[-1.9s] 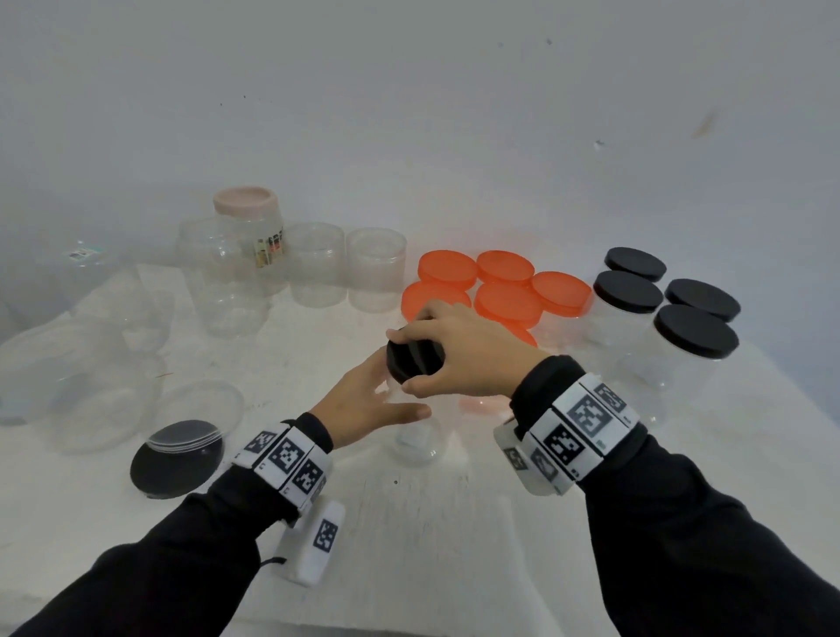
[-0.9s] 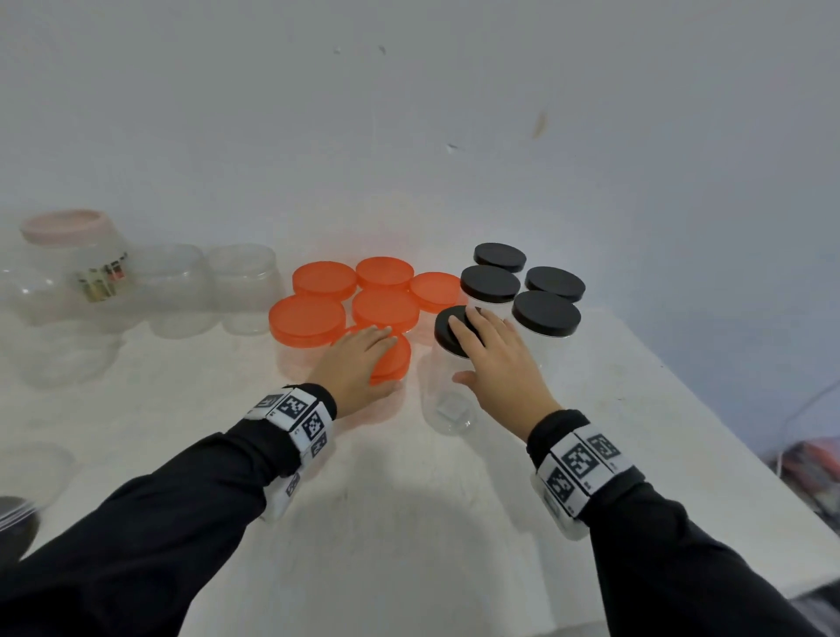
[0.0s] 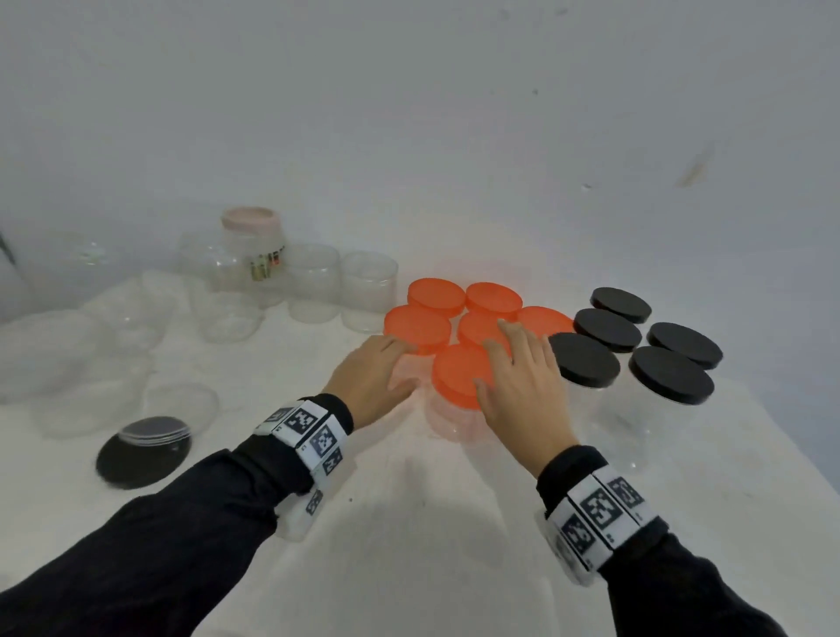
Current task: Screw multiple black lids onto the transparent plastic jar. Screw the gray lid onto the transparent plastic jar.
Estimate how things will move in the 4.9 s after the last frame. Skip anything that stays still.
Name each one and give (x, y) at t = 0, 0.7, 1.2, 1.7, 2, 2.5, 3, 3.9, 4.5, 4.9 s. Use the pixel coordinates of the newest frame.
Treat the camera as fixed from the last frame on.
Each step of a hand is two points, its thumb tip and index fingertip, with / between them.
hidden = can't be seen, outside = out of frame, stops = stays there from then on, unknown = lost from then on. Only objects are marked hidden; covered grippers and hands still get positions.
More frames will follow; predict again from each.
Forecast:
transparent plastic lid: (171, 412) (184, 413) (197, 403) (14, 323) outside outside (20, 301) (164, 305) (237, 337) (291, 362)
wide transparent plastic jar: (68, 374) (68, 374) (68, 374) (68, 374) (68, 374) (72, 354) (188, 346) (289, 378) (306, 409) (304, 418)
left hand: (419, 375)/(418, 341) (227, 418)/(202, 380) (237, 431)/(225, 383) (40, 342)/(50, 279) outside outside (22, 325)/(49, 268) (168, 336)/(197, 277) (225, 363)/(272, 308) (284, 403)/(326, 345)
right hand: (484, 393)/(492, 356) (436, 406)/(462, 380) (432, 397)/(454, 374) (217, 363)/(227, 321) (36, 383)/(59, 309) (7, 379)/(11, 281) (173, 384)/(197, 295) (271, 416)/(314, 353) (278, 418)/(328, 370) (283, 433)/(323, 376)

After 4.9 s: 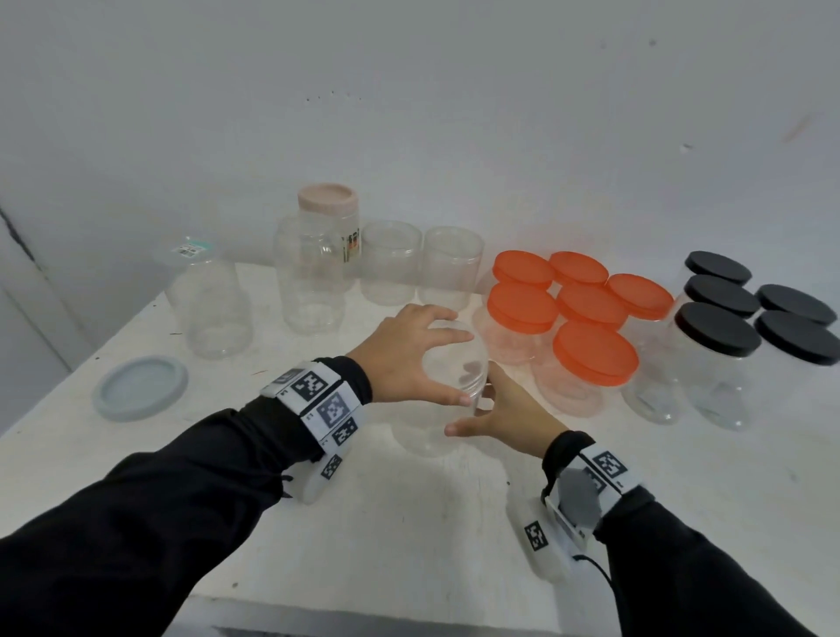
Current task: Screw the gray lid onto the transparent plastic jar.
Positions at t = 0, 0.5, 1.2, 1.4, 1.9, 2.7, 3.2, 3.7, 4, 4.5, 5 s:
transparent plastic lid: (451, 357) (451, 361) (432, 361) (429, 360) (429, 364) (433, 362) (435, 362) (435, 367) (434, 367) (437, 358) (433, 325)
wide transparent plastic jar: (436, 407) (438, 408) (429, 406) (427, 408) (428, 410) (431, 408) (432, 409) (433, 409) (432, 411) (436, 400) (426, 368)
left hand: (470, 402)/(474, 335) (460, 425)/(450, 315) (453, 413)/(417, 335) (454, 412)/(416, 337) (452, 413)/(420, 338) (451, 412)/(417, 337) (455, 413)/(417, 337) (457, 412)/(419, 338) (459, 415)/(416, 335) (434, 420)/(425, 345) (333, 249)/(320, 220)
right hand: (441, 428)/(461, 365) (459, 407)/(475, 337) (436, 397)/(388, 339) (425, 394)/(391, 335) (431, 406)/(386, 339) (398, 388)/(413, 325) (402, 375)/(410, 318) (415, 399)/(395, 327) (406, 392)/(401, 335) (416, 392)/(410, 334) (419, 388)/(419, 324)

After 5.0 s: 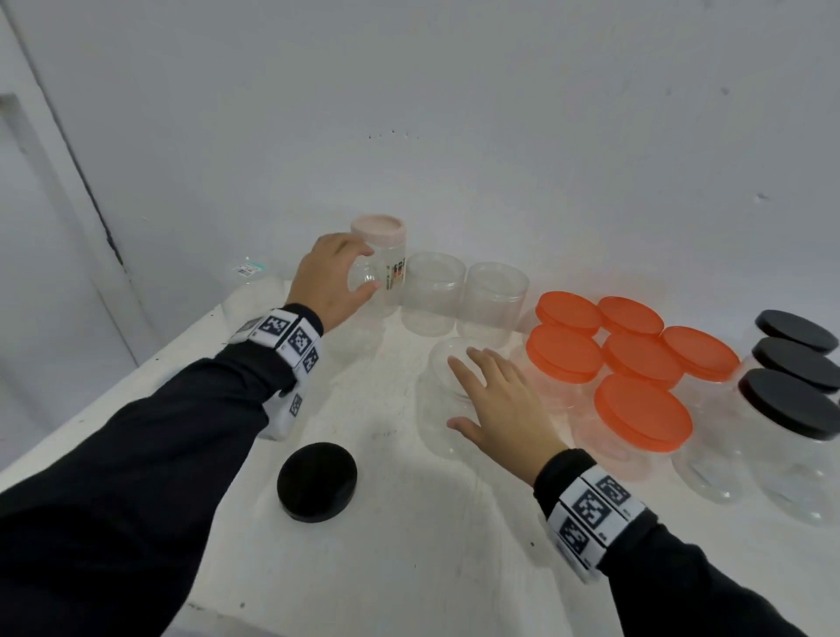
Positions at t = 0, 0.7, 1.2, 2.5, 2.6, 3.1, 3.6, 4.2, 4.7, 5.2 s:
transparent plastic lid: (466, 366) (458, 309) (459, 301) (458, 294) stops
wide transparent plastic jar: (455, 408) (450, 342) (452, 332) (449, 320) stops
glossy black screw lid: (316, 481) (316, 481) (316, 481) (279, 445) (241, 432) (60, 414) outside (57, 351) (205, 312) (352, 323)
transparent plastic jar with sticker: (252, 297) (252, 297) (252, 297) (252, 297) (252, 297) (252, 297) (250, 319) (263, 353) (366, 378) (436, 407)
left hand: (376, 280)/(368, 251) (368, 276)/(365, 250) (370, 280)/(364, 248) (292, 477)/(308, 403) (265, 467)/(272, 391) (113, 440)/(98, 367) (48, 446)/(33, 373) (107, 378)/(100, 312) (234, 338)/(234, 277) (368, 349)/(381, 292)
right hand: (447, 427)/(453, 361) (438, 341)/(447, 298) (438, 326)/(447, 287) (427, 324)/(444, 283) (404, 311)/(424, 270) (226, 319)/(227, 263) (230, 317)/(209, 264) (264, 379)/(284, 305) (377, 427)/(396, 352) (433, 450)/(457, 388)

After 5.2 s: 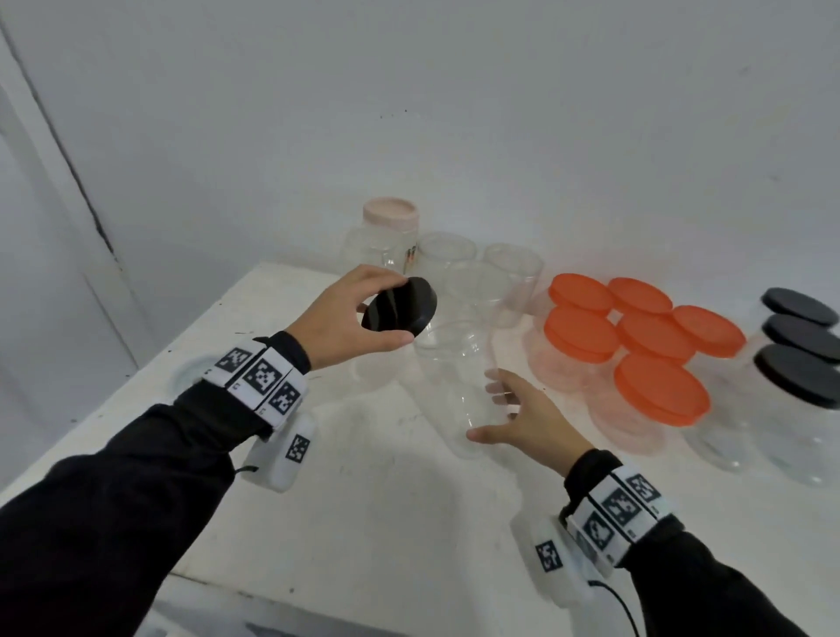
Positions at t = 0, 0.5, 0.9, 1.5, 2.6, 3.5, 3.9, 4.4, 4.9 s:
glossy black screw lid: (400, 309) (486, 339) (505, 356) (500, 356) (492, 357) stops
transparent plastic jar with sticker: (461, 390) (484, 411) (481, 415) (480, 419) stops
left hand: (410, 334)/(412, 277) (500, 366)/(501, 315) (521, 388)/(522, 329) (509, 420)/(488, 334) (500, 413)/(494, 348) (502, 414)/(492, 349) (515, 418)/(494, 351) stops
right hand: (465, 432)/(482, 371) (478, 439)/(499, 389) (478, 442)/(502, 390) (503, 383)/(474, 298) (488, 393)/(456, 333) (471, 386)/(470, 336) (500, 397)/(453, 341) (504, 405)/(450, 348) (483, 400)/(452, 331)

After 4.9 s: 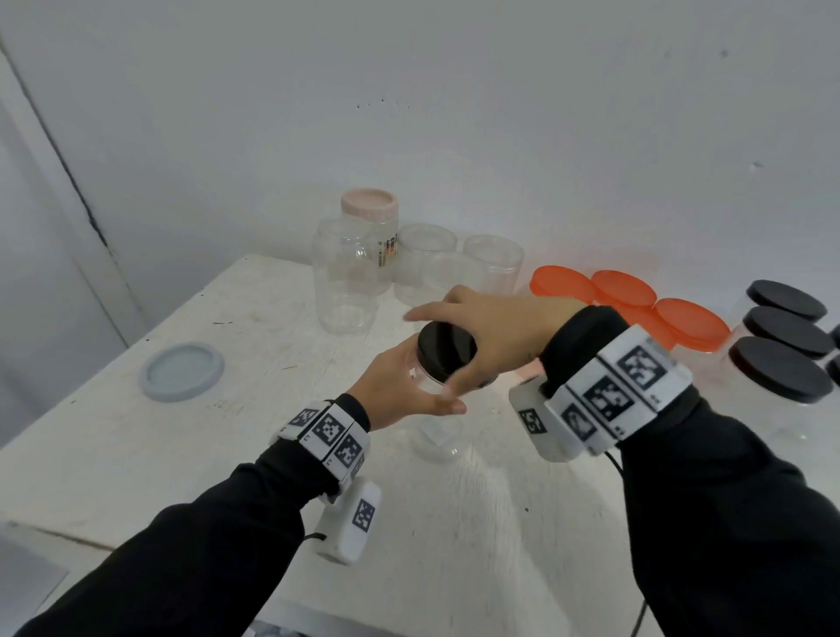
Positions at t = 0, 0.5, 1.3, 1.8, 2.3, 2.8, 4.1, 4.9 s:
glossy black screw lid: (453, 352) (454, 353) (458, 354) (454, 356) (450, 355) (442, 356) outside outside
transparent plastic jar with sticker: (441, 412) (441, 415) (442, 413) (440, 415) (436, 416) (431, 417) outside outside
left hand: (471, 409)/(457, 337) (471, 411)/(456, 339) (472, 410)/(456, 340) (469, 409)/(456, 339) (469, 414)/(457, 341) (463, 412)/(458, 341) (695, 427)/(689, 383) (678, 400)/(659, 358)
right hand: (435, 387)/(412, 320) (434, 389)/(414, 321) (421, 375)/(429, 330) (410, 367)/(440, 327) (410, 368)/(440, 326) (423, 380)/(419, 318) outside (821, 495)/outside

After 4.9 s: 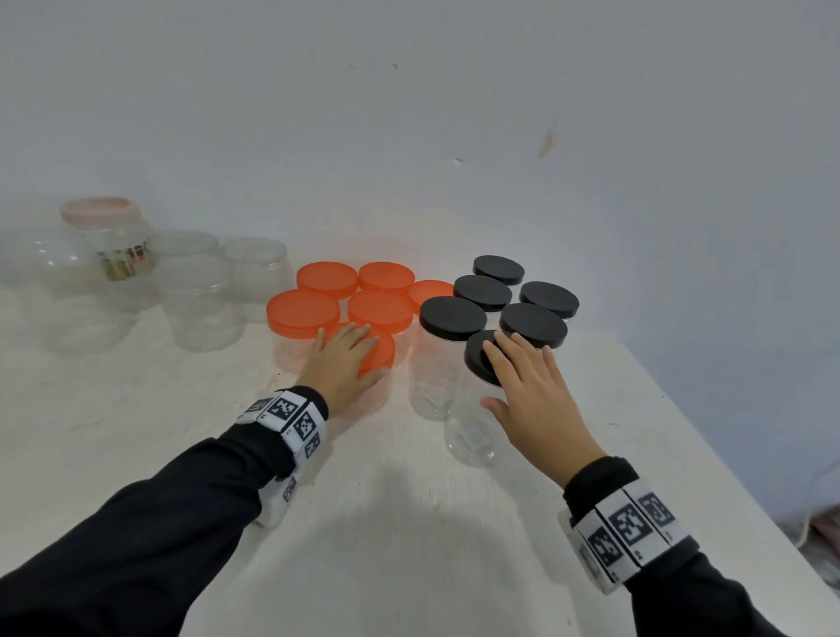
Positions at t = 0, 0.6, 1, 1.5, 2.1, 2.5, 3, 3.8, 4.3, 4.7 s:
glossy black screw lid: (499, 357) (456, 351) hidden hidden hidden hidden hidden hidden hidden hidden
transparent plastic jar with sticker: (479, 416) (434, 397) hidden hidden hidden hidden hidden hidden hidden hidden
tall transparent plastic jar: (68, 292) (68, 292) (68, 292) (68, 288) (13, 312) (5, 326) (18, 326) (42, 351) outside outside
left hand: (387, 363)/(380, 329) (112, 397)/(123, 377) outside outside outside outside outside outside outside outside
right hand: (486, 422)/(492, 359) (217, 393)/(212, 357) (20, 305)/(20, 252) (36, 301)/(7, 238) outside/(17, 255) outside/(17, 270) outside/(26, 320) outside/(35, 330) outside/(23, 242) outside

